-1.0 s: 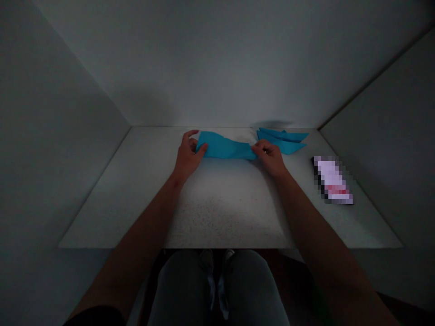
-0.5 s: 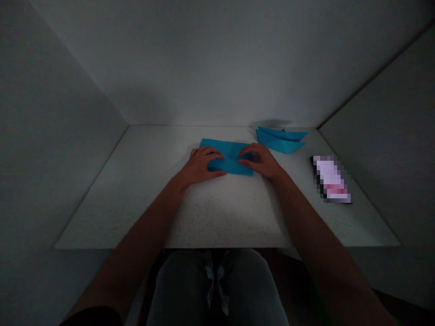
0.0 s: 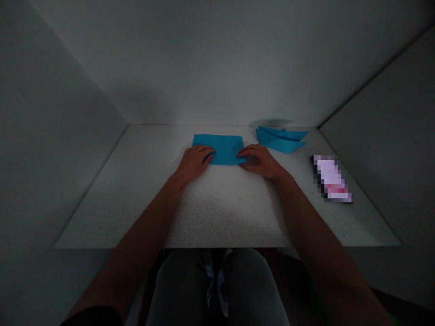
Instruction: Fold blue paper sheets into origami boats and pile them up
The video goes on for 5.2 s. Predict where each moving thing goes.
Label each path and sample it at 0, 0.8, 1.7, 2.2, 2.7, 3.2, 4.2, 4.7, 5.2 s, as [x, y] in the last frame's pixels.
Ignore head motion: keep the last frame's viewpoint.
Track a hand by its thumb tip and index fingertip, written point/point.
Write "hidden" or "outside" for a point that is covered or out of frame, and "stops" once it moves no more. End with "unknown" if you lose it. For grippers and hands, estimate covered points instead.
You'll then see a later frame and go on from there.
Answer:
blue origami paper: [220, 149] [227, 158] [228, 158] [227, 158] [227, 157] [231, 155] [226, 158] [233, 169] [238, 161]
left hand: [212, 155]/[215, 152] [213, 172]/[214, 151] [223, 166]/[215, 149] [203, 136]/[203, 137] [193, 126]/[204, 140] [213, 149]/[213, 144] [215, 161]/[200, 135] [225, 163]/[216, 142] [227, 163]/[223, 154]
right hand: [240, 165]/[237, 158] [239, 158]/[240, 151] [239, 159]/[240, 151] [239, 158]/[240, 151] [239, 158]/[241, 151] [239, 159]/[240, 152] [236, 167]/[236, 160] [240, 155]/[242, 138] [250, 141]/[254, 146]

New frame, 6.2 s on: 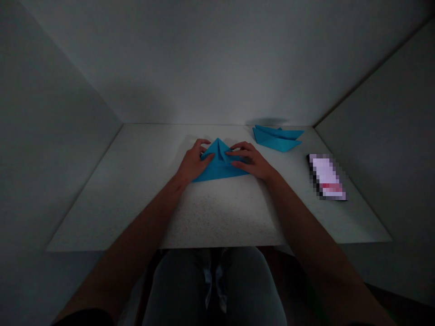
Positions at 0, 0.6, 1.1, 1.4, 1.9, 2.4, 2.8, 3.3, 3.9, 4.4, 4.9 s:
blue origami paper: [220, 163] [223, 164] [224, 163] [225, 164] [226, 164] [226, 157] [226, 153] [227, 145] [226, 145] [221, 144] [227, 138]
left hand: [213, 155]/[210, 145] [220, 173]/[218, 156] [220, 173]/[223, 162] [214, 162]/[218, 156] [216, 166]/[207, 156] [211, 155]/[206, 155] [206, 150]/[201, 137] [204, 146]/[207, 144] [206, 147]/[207, 140] [201, 133]/[197, 143] [202, 138]/[204, 145]
right hand: [230, 164]/[225, 155] [231, 162]/[228, 154] [230, 177]/[227, 160] [234, 166]/[231, 161] [235, 165]/[242, 156] [239, 151]/[245, 153] [242, 146]/[247, 149] [249, 142]/[246, 138] [248, 143]/[244, 140] [242, 150]/[244, 142] [249, 141]/[250, 145]

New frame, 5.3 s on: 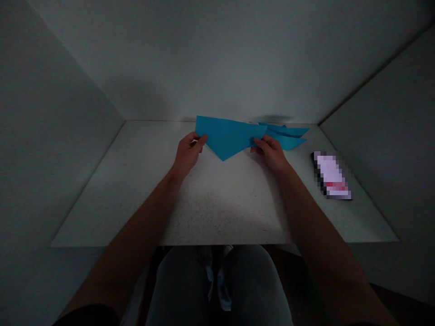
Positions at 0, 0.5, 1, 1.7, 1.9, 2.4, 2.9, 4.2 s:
blue origami paper: [227, 136] [226, 137] [233, 146] [228, 131] [229, 131] [229, 134] [231, 139] [229, 159]
left hand: [209, 135]/[201, 144] [208, 135]/[202, 143] [202, 139]/[207, 138] [212, 138]/[203, 135] [214, 141]/[205, 139] [212, 145]/[209, 138] [210, 142]/[209, 141] [217, 155]/[213, 157]
right hand: [252, 139]/[253, 146] [248, 141]/[250, 145] [253, 141]/[252, 138] [252, 136]/[256, 136] [251, 140]/[255, 134] [250, 140]/[255, 134] [253, 137]/[254, 135] [238, 154]/[238, 150]

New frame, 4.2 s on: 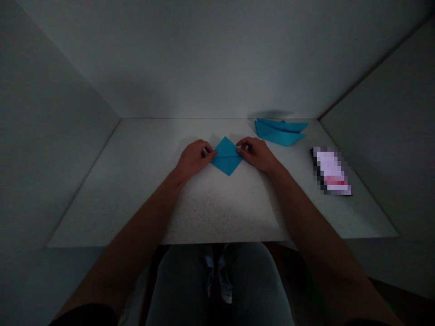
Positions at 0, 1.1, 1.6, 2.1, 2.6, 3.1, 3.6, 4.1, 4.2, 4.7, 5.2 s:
blue origami paper: [227, 156] [224, 144] [230, 149] [227, 156] [227, 153] [228, 151] [226, 154] [225, 144] [226, 144] [225, 150] [226, 148]
left hand: [215, 153]/[211, 155] [214, 151]/[215, 139] [219, 157]/[218, 153] [227, 167]/[222, 160] [226, 164]/[224, 146] [224, 161]/[225, 146] [217, 157]/[221, 146] [210, 146]/[214, 141] [212, 147]/[214, 143] [222, 146]/[218, 148] [218, 139]/[212, 145]
right hand: [237, 151]/[236, 147] [236, 151]/[234, 140] [235, 148]/[237, 132] [225, 163]/[223, 157] [227, 158]/[223, 137] [227, 156]/[223, 136] [229, 158]/[225, 137] [233, 147]/[228, 141] [235, 148]/[229, 145] [230, 148]/[231, 147] [234, 144]/[238, 146]

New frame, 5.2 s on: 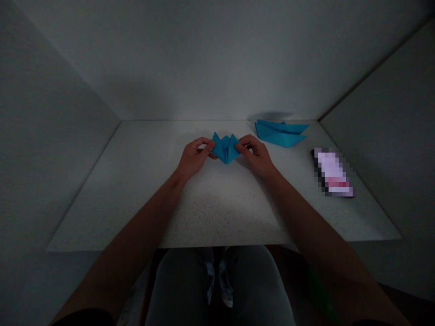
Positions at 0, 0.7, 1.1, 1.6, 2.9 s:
blue origami paper: [226, 149] [227, 148] [226, 142] [222, 143] [280, 143]
left hand: [218, 141]/[212, 147] [224, 152]/[218, 149] [206, 131]/[205, 142] [200, 130]/[200, 142] [194, 129]/[203, 135]
right hand: [235, 145]/[238, 148] [232, 154]/[239, 147] [249, 135]/[242, 155] [240, 143]/[240, 144] [270, 166]/[274, 154]

